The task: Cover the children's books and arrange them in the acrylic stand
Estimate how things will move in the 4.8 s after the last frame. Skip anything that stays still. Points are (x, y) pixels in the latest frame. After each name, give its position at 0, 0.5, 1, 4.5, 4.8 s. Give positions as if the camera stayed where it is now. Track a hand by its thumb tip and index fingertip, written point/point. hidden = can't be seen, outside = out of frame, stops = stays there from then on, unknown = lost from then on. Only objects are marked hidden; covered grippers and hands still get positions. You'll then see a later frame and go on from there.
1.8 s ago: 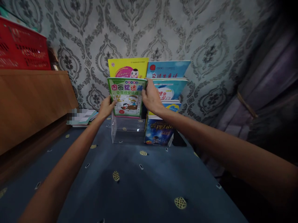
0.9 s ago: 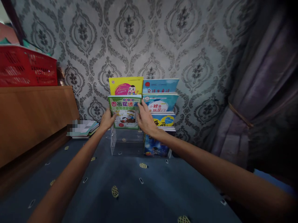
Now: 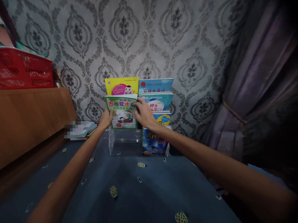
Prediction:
right hand: (135, 110)/(130, 105) (136, 98)/(134, 91) (136, 99)/(134, 97) (133, 98)/(129, 94) (132, 100)/(126, 94)

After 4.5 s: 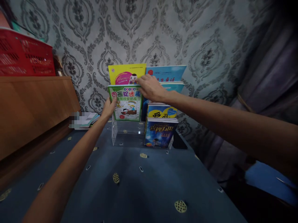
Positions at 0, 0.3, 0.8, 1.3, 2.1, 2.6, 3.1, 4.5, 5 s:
white Vatti booklet: (84, 118) (84, 118) (84, 118) (84, 118) (84, 118) (86, 118) (83, 123) (110, 172) (137, 171)
left hand: (116, 95)/(116, 97) (117, 97)/(115, 98) (118, 99)/(114, 100) (109, 117)/(107, 115) (85, 124)/(87, 123) (87, 123)/(88, 123) (86, 129)/(88, 127) (98, 158)/(97, 154) (121, 167)/(121, 166)
right hand: (139, 88)/(135, 83) (137, 90)/(131, 83) (138, 94)/(129, 82) (125, 133)/(114, 128) (114, 171)/(107, 169) (113, 172)/(107, 169) (113, 173)/(108, 171) (122, 179)/(113, 176) (125, 185)/(119, 188)

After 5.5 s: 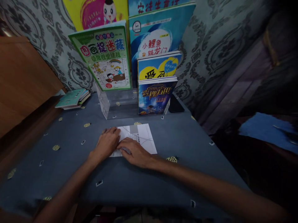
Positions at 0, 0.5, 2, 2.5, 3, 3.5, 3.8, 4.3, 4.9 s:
white Vatti booklet: (132, 140) (130, 140) (132, 140) (131, 140) (131, 140) (130, 141) (130, 141) (135, 150) (142, 144)
left hand: (117, 136)/(120, 135) (129, 136)/(133, 130) (124, 135)/(126, 128) (128, 134)/(131, 128) (127, 135)/(127, 129) (125, 135)/(125, 130) (125, 135)/(124, 131) (128, 139)/(125, 139) (127, 134)/(128, 131)
right hand: (121, 149)/(116, 151) (135, 138)/(131, 133) (141, 135)/(138, 130) (141, 135)/(137, 130) (141, 136)/(137, 130) (141, 136)/(137, 130) (140, 136)/(138, 132) (140, 135)/(137, 134) (137, 134)/(129, 131)

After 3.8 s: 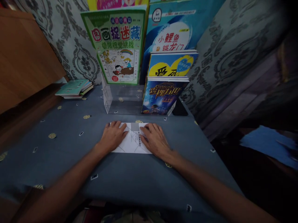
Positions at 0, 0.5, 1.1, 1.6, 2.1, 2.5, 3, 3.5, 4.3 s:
white Vatti booklet: (130, 138) (134, 147) (142, 142) (143, 142) (143, 142) (137, 142) stops
left hand: (126, 131)/(125, 127) (128, 135)/(125, 135) (128, 130)/(129, 127) (128, 130)/(129, 127) (128, 130)/(129, 127) (127, 126)/(130, 123) (133, 126)/(134, 127) (139, 126)/(143, 123) (139, 128)/(149, 125)
right hand: (141, 134)/(139, 130) (141, 132)/(137, 132) (138, 131)/(130, 127) (134, 130)/(128, 126) (144, 128)/(141, 122) (141, 131)/(139, 126) (147, 126)/(143, 126) (155, 123)/(148, 114) (155, 123)/(148, 115)

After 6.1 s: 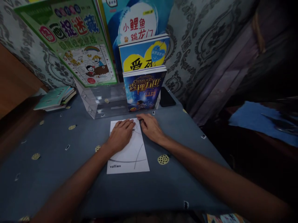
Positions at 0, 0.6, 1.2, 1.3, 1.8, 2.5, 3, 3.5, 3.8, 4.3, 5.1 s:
left hand: (131, 129)/(136, 124) (129, 129)/(132, 125) (130, 130)/(131, 129) (129, 130)/(131, 128) (121, 131)/(124, 127) (115, 130)/(118, 129) (116, 130)/(119, 127) (115, 130)/(118, 127) (115, 129)/(118, 124) (116, 128)/(119, 126) (130, 127)/(135, 122)
right hand: (142, 122)/(134, 117) (140, 123)/(132, 120) (135, 126)/(130, 126) (134, 127)/(129, 126) (134, 127)/(129, 125) (134, 128)/(129, 125) (134, 127)/(129, 125) (134, 128)/(129, 125) (134, 128)/(129, 125) (140, 123)/(131, 120) (143, 122)/(134, 114)

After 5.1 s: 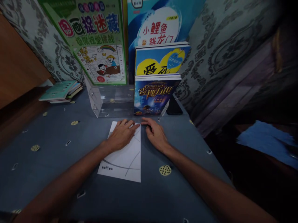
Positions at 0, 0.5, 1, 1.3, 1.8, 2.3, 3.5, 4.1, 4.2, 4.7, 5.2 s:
white Vatti booklet: (123, 149) (123, 148) (123, 148) (122, 149) (122, 144) (122, 144) (122, 143) (122, 145) (122, 143) (121, 140) (121, 138)
left hand: (134, 131)/(139, 126) (136, 132)/(140, 126) (138, 139)/(140, 131) (138, 142)/(139, 132) (136, 145)/(137, 127) (139, 153)/(138, 127) (135, 155)/(140, 150) (137, 178)/(142, 152) (136, 175)/(141, 152) (134, 166)/(140, 148) (135, 164)/(139, 153)
right hand: (147, 128)/(140, 118) (146, 129)/(138, 120) (143, 130)/(135, 124) (140, 131)/(135, 125) (134, 138)/(132, 124) (133, 142)/(131, 124) (138, 139)/(133, 139) (137, 140)/(133, 140) (138, 140)/(133, 139) (138, 140)/(131, 136) (137, 144)/(131, 136)

